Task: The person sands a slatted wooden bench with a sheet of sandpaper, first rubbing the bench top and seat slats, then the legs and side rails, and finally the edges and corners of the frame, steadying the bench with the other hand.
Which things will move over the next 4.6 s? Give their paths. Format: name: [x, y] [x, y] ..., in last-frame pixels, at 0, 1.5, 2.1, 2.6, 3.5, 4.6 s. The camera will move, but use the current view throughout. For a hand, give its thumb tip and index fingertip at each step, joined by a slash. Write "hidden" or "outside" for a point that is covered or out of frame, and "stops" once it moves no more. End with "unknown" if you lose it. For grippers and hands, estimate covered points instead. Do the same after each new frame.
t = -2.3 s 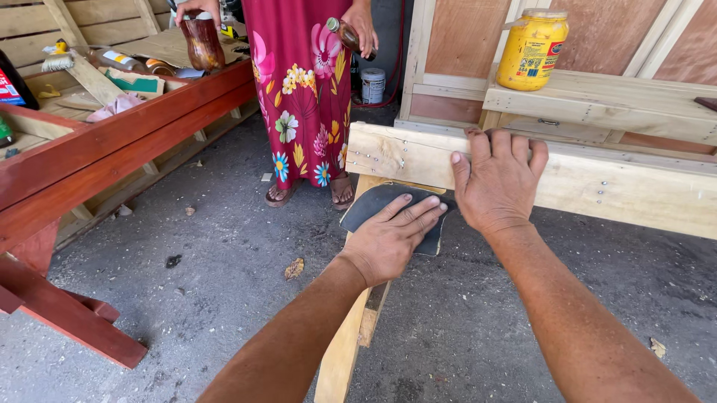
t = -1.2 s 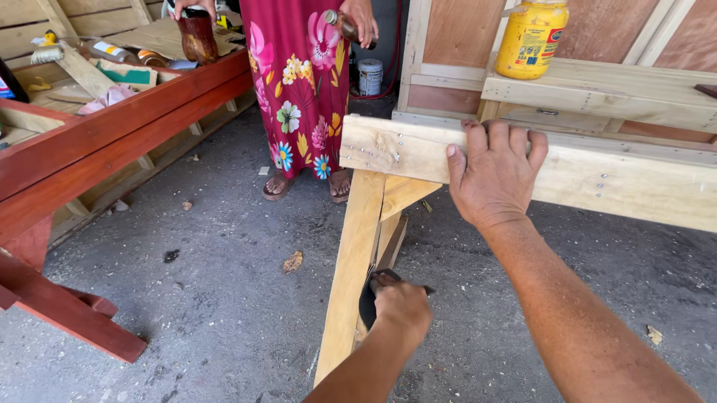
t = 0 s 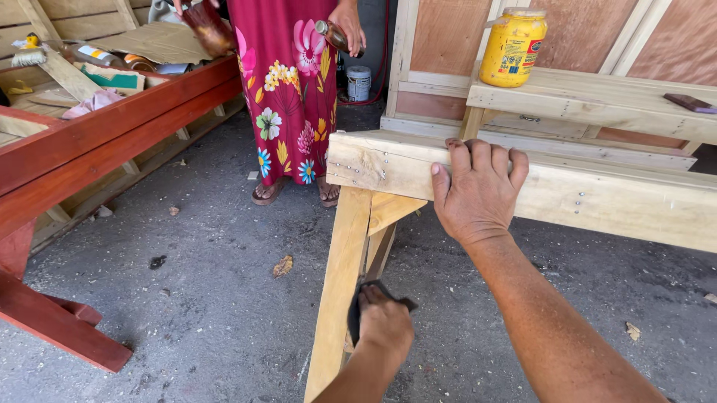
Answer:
dark grey sandpaper sheet: [371, 306] [332, 326] [354, 252] [346, 350] [344, 337] [356, 301]
slatted pale wooden bench: [531, 190] [501, 175] [506, 177] [505, 173] [510, 171] [517, 172]
left hand: [398, 316]/[383, 298] [357, 354]/[368, 310] [374, 304]/[372, 291] [376, 388]/[394, 345] [372, 376]/[365, 341] [373, 341]/[391, 302]
right hand: [437, 167]/[452, 144] [446, 151]/[464, 137] [442, 153]/[460, 132] [443, 146]/[464, 130] stops

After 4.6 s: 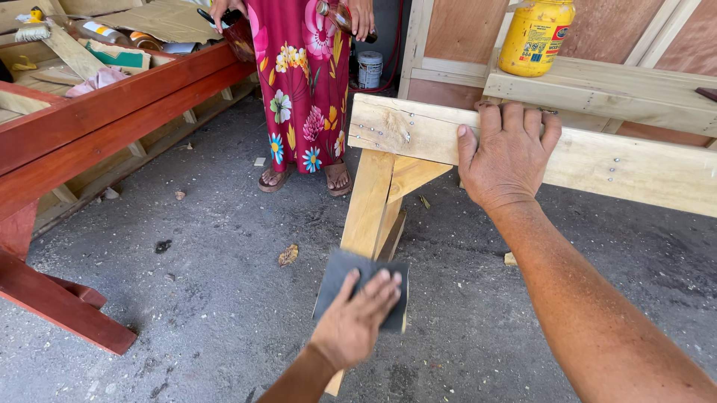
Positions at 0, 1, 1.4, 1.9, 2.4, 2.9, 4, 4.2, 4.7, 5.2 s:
dark grey sandpaper sheet: [362, 290] [354, 265] [339, 307] [343, 322] [342, 295] [338, 342] [356, 349] [342, 371] [336, 376] [339, 370]
slatted pale wooden bench: [540, 158] [531, 158] [528, 158] [522, 156] stops
left hand: [378, 331]/[398, 291] [379, 308]/[396, 260] [367, 338]/[388, 295] [370, 354]/[398, 312] [368, 323]/[383, 280] [364, 366]/[384, 314] [383, 373]/[371, 358] [376, 372]/[359, 349] [386, 389]/[366, 366] [382, 379]/[365, 345]
right hand: [465, 130]/[488, 111] [466, 133]/[489, 115] [454, 130]/[484, 104] [434, 131]/[463, 87] [418, 139]/[460, 87] [423, 131]/[464, 79] [425, 132]/[468, 82] [425, 131]/[467, 85] [421, 133]/[461, 80] [424, 133]/[466, 85]

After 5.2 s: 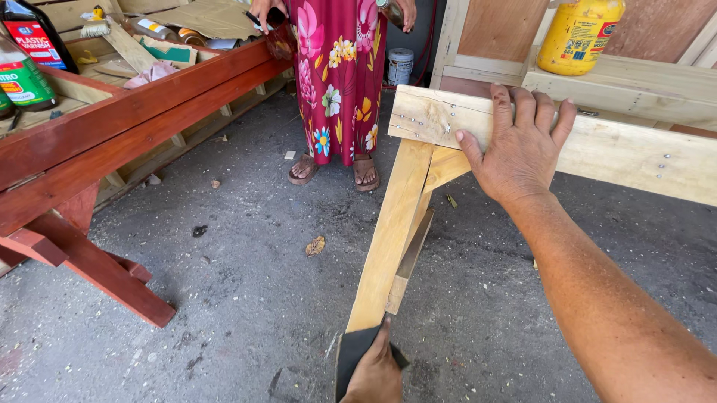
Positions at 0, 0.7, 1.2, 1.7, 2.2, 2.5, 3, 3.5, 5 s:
dark grey sandpaper sheet: [360, 356] [359, 365] [352, 358] [352, 360] [357, 337] [373, 277] [367, 289] [371, 305] [348, 393]
slatted pale wooden bench: [560, 149] [568, 152] [568, 151] [565, 148] [564, 149] [568, 151] [575, 159] [585, 169] [578, 243]
left hand: [401, 367]/[386, 334] [379, 369]/[372, 350] [396, 383]/[397, 343] [391, 371]/[399, 336] [366, 338]/[354, 297] [373, 284]/[363, 254] [364, 278]/[358, 254] [409, 315]/[406, 269] [391, 346]/[371, 320]
right hand: [455, 128]/[501, 80] [453, 133]/[497, 79] [456, 133]/[501, 78] [458, 131]/[505, 84] [457, 131]/[503, 80] [455, 133]/[504, 86] [455, 143]/[500, 95] [453, 156]/[497, 106] [408, 217]/[453, 190]

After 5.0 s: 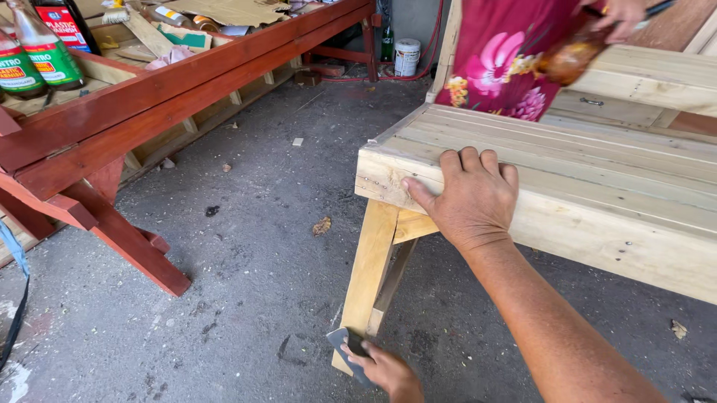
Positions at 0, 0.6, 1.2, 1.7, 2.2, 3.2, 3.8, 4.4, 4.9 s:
dark grey sandpaper sheet: [351, 348] [368, 346] [315, 252] [320, 272] [425, 308] [312, 284] [361, 314] [331, 278] [403, 243]
slatted pale wooden bench: [549, 196] [568, 212] [658, 298] [648, 293] stops
left hand: [390, 307]/[373, 286] [359, 325]/[371, 319] [351, 277]/[336, 244] [365, 293]/[348, 260] [461, 344]/[456, 301] [346, 297]/[309, 279] [390, 323]/[350, 294] [369, 294]/[343, 259] [445, 261]/[451, 234]
right hand: [408, 187]/[449, 163] [400, 211]/[435, 190] [395, 311]/[404, 282] [583, 258]/[552, 263] [576, 266]/[551, 270] [526, 251]/[510, 256] [440, 256]/[445, 257] [449, 234]/[442, 246] [600, 192]/[565, 201]

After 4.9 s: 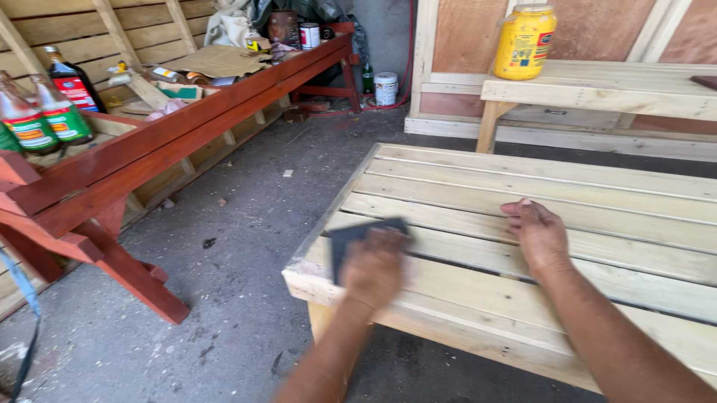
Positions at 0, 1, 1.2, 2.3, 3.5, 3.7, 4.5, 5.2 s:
dark grey sandpaper sheet: [365, 244] [508, 211] [589, 180] [539, 187] [596, 183] [646, 181] [642, 246] outside
left hand: [402, 255]/[407, 233] [560, 221]/[544, 204] [585, 167]/[589, 186] [504, 161]/[498, 163] [555, 192]/[552, 171] [547, 192]/[537, 174] [560, 243]/[550, 219] [603, 306]/[594, 271]
right hand: [518, 182]/[496, 194] [625, 182]/[610, 177] [659, 175]/[709, 185] [509, 211]/[501, 190] [560, 183]/[560, 165] [596, 174]/[601, 162] [609, 269]/[604, 235] [621, 402]/[647, 358]

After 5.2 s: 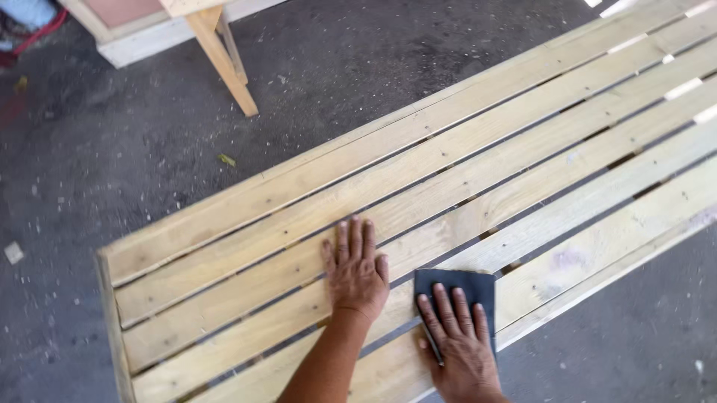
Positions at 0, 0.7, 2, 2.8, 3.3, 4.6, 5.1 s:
dark grey sandpaper sheet: [455, 309] [556, 289] outside outside outside [448, 397] [457, 393]
left hand: [384, 254]/[367, 220] [384, 265]/[372, 227] [405, 272]/[405, 232] [474, 351]/[497, 310] [466, 358]/[487, 314] [528, 317]/[558, 303] [550, 312]/[577, 290]
right hand: [419, 331]/[420, 288] [491, 285]/[520, 257] [311, 393]/[352, 389] outside outside [463, 390]/[473, 363] [479, 377]/[490, 355]

